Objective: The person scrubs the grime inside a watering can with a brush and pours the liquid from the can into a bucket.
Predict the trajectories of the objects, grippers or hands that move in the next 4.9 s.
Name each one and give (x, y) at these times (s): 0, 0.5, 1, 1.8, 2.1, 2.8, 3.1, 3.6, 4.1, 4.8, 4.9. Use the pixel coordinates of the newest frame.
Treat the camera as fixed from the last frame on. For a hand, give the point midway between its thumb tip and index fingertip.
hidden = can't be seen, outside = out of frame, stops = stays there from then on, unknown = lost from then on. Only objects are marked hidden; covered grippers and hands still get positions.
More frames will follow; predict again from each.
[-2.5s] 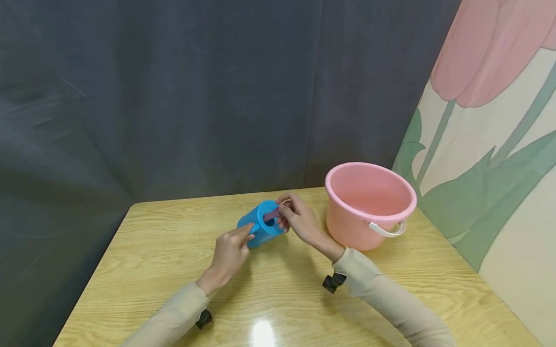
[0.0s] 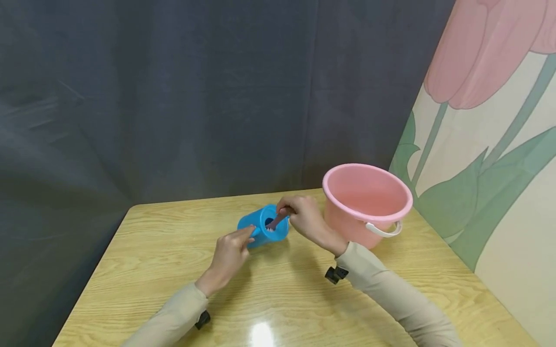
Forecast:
right hand: (288, 210) (279, 223) (289, 214) (279, 222) (282, 214) (276, 224) (276, 221) (279, 215) (283, 211) (288, 208) (290, 206)

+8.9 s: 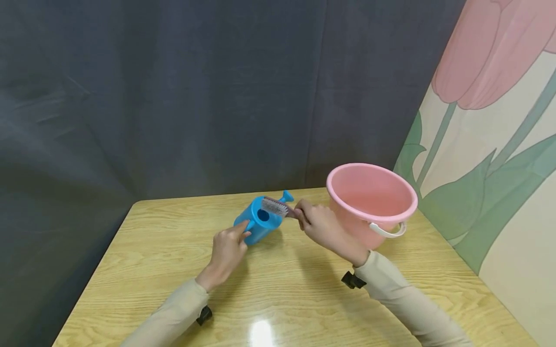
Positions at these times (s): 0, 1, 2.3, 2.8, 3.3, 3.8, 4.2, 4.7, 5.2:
mauve scrub brush: (287, 210) (291, 212) (301, 215) (310, 226) (311, 234) (310, 239) (309, 242) stops
right hand: (303, 213) (302, 217) (310, 225) (317, 232) (317, 240) (316, 246) (313, 251) (313, 252) (316, 243)

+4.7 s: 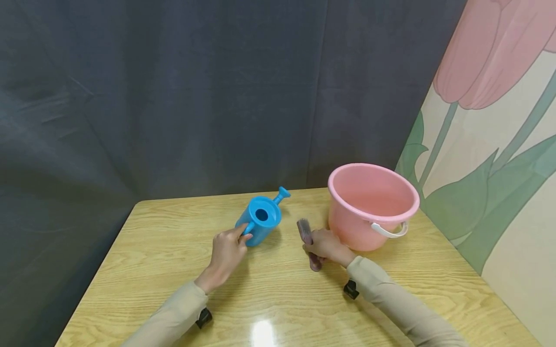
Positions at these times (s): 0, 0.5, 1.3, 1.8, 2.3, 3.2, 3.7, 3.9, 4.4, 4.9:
blue watering can: (259, 221) (258, 221) (260, 221) (260, 223) (260, 226) (259, 225) (260, 226) (260, 225) (261, 212) (268, 200)
left hand: (257, 231) (256, 231) (254, 235) (255, 230) (253, 229) (253, 228) (253, 231) (252, 230) (253, 218) (262, 206)
right hand: (315, 252) (318, 243) (330, 212) (350, 205) (374, 196) (385, 198) (393, 200) (393, 200) (390, 201) (394, 203)

